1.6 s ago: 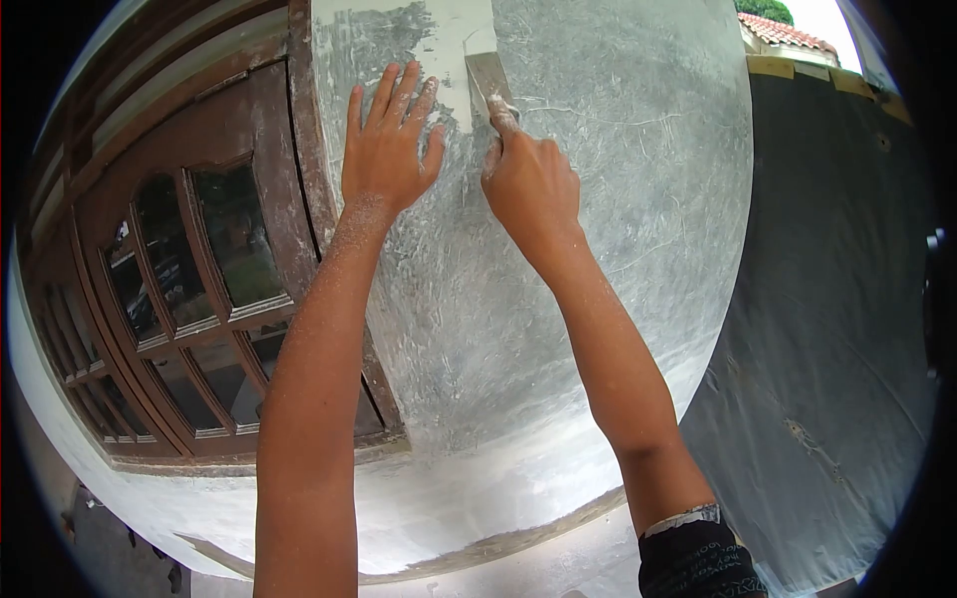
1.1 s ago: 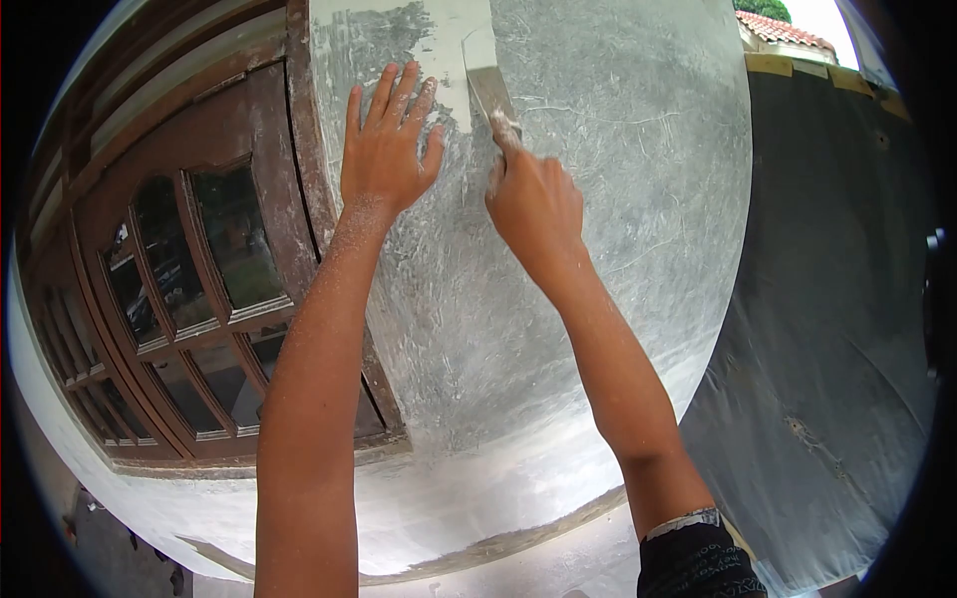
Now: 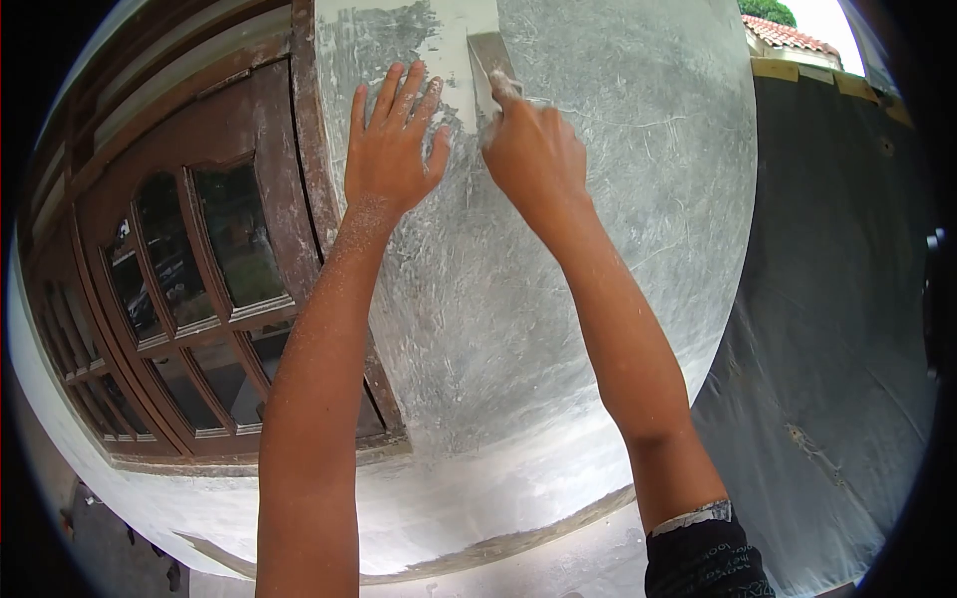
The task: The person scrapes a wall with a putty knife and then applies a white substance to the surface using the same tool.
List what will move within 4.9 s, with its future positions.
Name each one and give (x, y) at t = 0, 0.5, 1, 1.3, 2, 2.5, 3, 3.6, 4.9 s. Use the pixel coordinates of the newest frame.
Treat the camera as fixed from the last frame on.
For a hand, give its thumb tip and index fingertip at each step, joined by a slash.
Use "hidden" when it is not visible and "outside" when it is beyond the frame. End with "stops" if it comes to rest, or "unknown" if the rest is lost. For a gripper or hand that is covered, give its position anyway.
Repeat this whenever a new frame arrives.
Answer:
metal putty knife: (496, 70) (500, 82) (496, 57) (497, 64) (495, 45) (496, 47) (492, 16) (491, 13) outside
right hand: (505, 130)/(503, 83) (508, 134)/(502, 103) (506, 106)/(497, 75) (504, 113)/(497, 81) (505, 90)/(496, 60) (507, 91)/(500, 60) (502, 55)/(494, 24) (499, 57)/(499, 44) (497, 47)/(487, 16)

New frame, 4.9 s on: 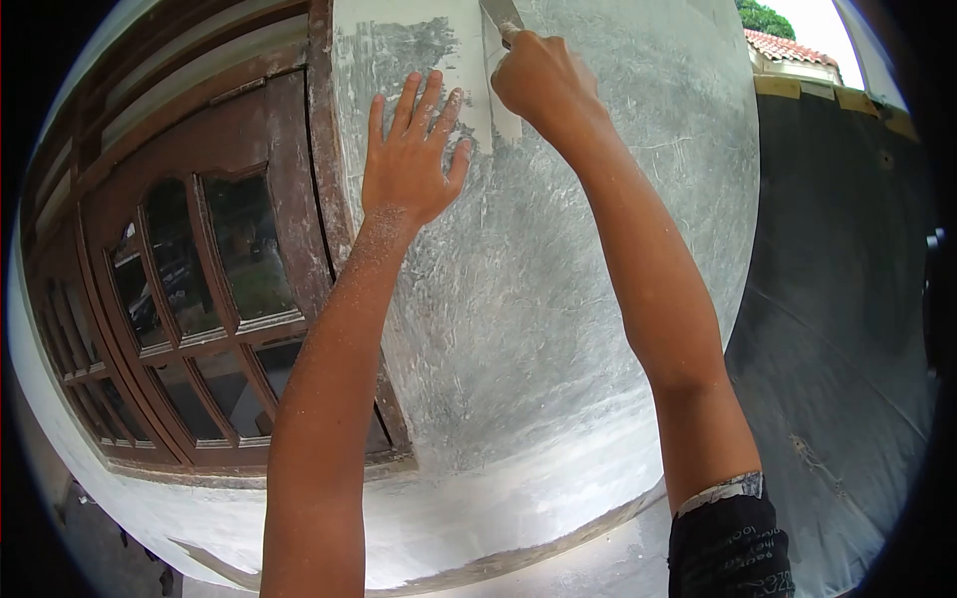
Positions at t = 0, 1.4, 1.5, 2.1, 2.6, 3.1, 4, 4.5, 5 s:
metal putty knife: (505, 19) hidden hidden (505, 11) (512, 62) (519, 121) (532, 182) (536, 208) (538, 194)
right hand: (515, 67)/(504, 35) (507, 13)/(510, 7) (513, 27)/outside (512, 51)/(504, 23) (503, 23)/(508, 17) (528, 179)/(523, 137) (534, 246)/(537, 198) (539, 274)/(538, 224) (540, 260)/(538, 212)

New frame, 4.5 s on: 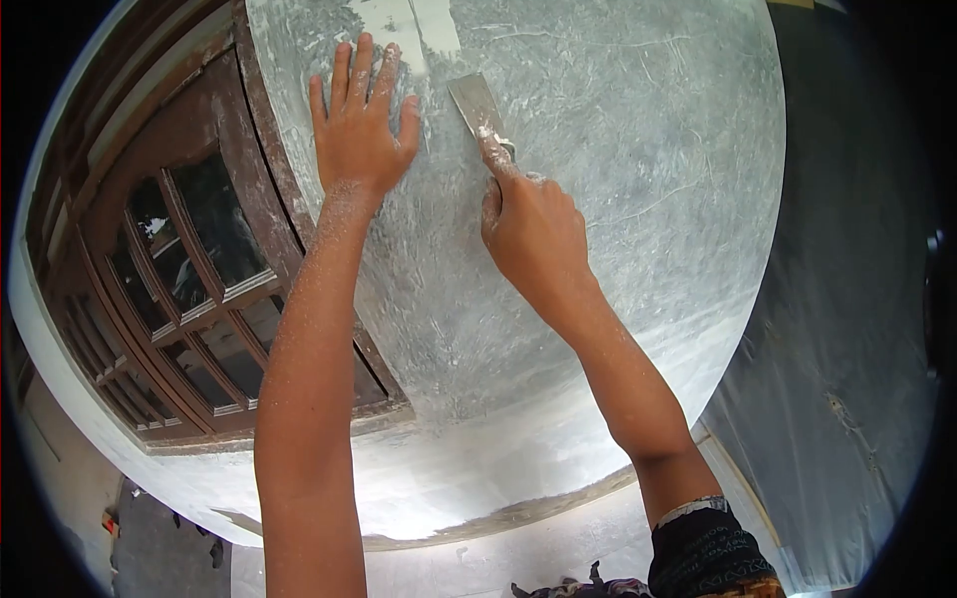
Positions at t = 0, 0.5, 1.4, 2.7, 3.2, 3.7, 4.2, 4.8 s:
metal putty knife: (483, 121) (482, 106) (458, 93) (470, 125) (465, 92) (477, 108) (484, 116) (485, 102)
right hand: (497, 196)/(491, 140) (496, 179)/(489, 126) (472, 154)/(470, 108) (478, 183)/(479, 137) (474, 157)/(471, 112) (489, 169)/(486, 127) (495, 175)/(492, 140) (499, 163)/(492, 118)

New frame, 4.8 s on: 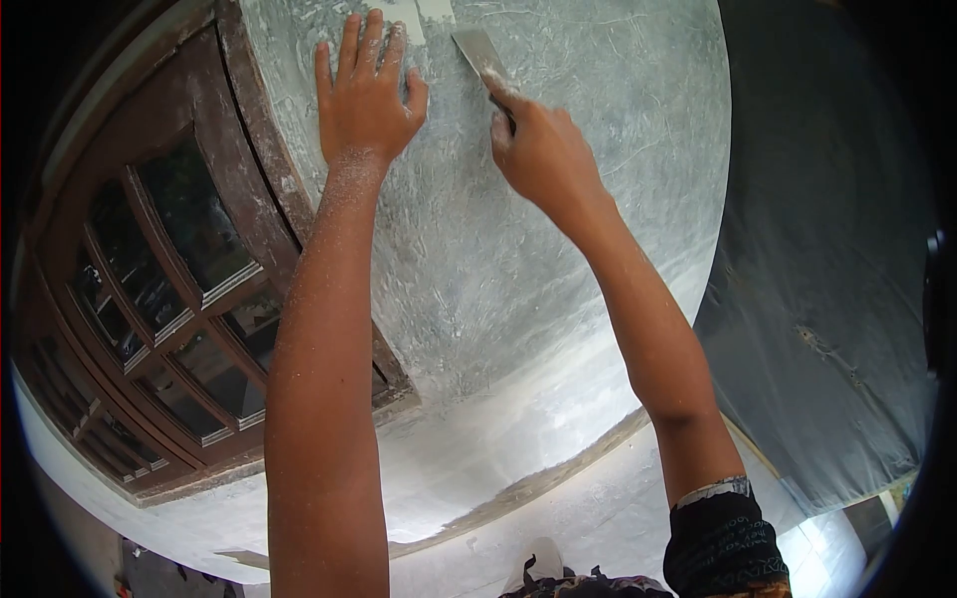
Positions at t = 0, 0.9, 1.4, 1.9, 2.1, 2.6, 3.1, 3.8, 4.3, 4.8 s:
metal putty knife: (487, 69) (493, 80) (482, 48) (485, 88) (474, 50) (475, 74) (473, 71) (478, 83) (466, 52) (463, 61)
right hand: (504, 123)/(492, 85) (512, 131)/(501, 94) (498, 105)/(487, 70) (499, 144)/(490, 111) (491, 108)/(478, 72) (491, 130)/(479, 91) (487, 122)/(478, 86) (493, 131)/(483, 100) (484, 106)/(473, 74) (482, 118)/(470, 84)

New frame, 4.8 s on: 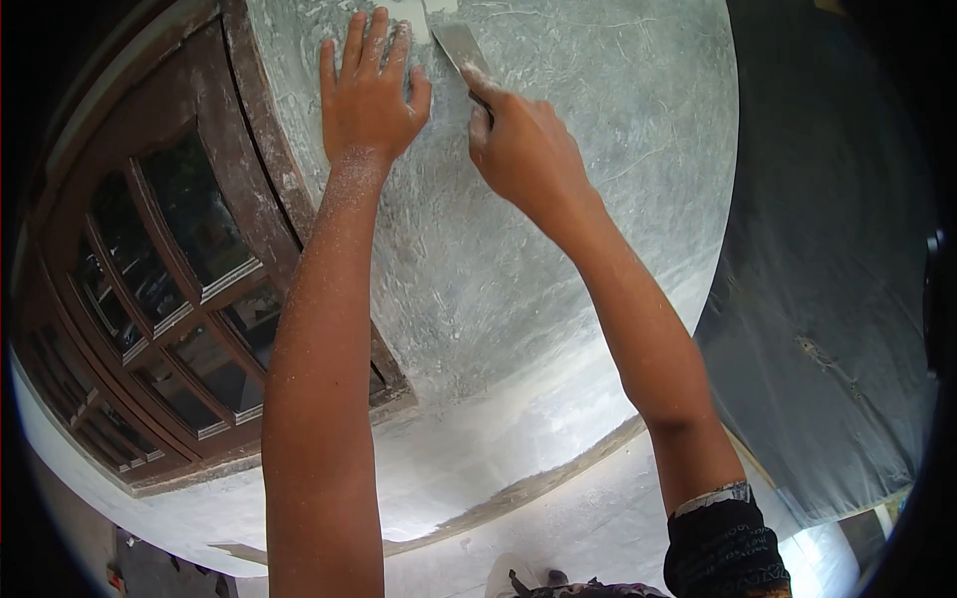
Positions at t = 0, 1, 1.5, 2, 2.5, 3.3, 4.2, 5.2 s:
metal putty knife: (468, 61) (462, 40) (467, 61) (468, 60) (468, 29) (475, 46) (481, 43) (492, 60)
right hand: (485, 119)/(475, 85) (477, 96)/(466, 64) (481, 118)/(472, 81) (485, 114)/(475, 78) (484, 84)/(473, 47) (493, 102)/(480, 67) (498, 100)/(487, 61) (509, 111)/(495, 73)

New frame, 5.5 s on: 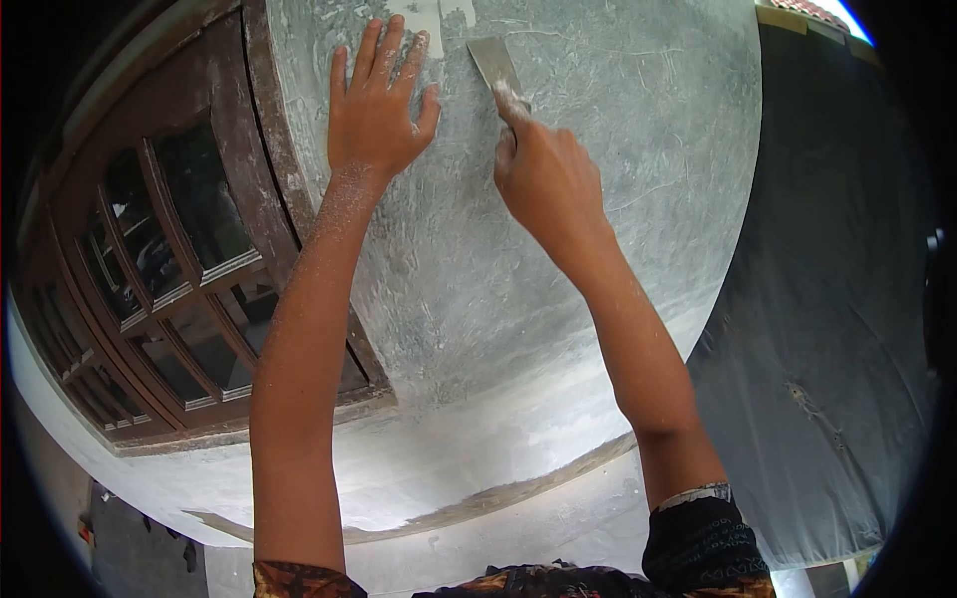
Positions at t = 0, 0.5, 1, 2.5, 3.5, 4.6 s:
metal putty knife: (501, 79) (497, 57) (500, 62) (509, 78) (505, 63) (494, 67)
right hand: (512, 138)/(504, 98) (510, 115)/(501, 75) (510, 122)/(504, 84) (517, 132)/(511, 95) (514, 119)/(508, 77) (506, 118)/(498, 78)

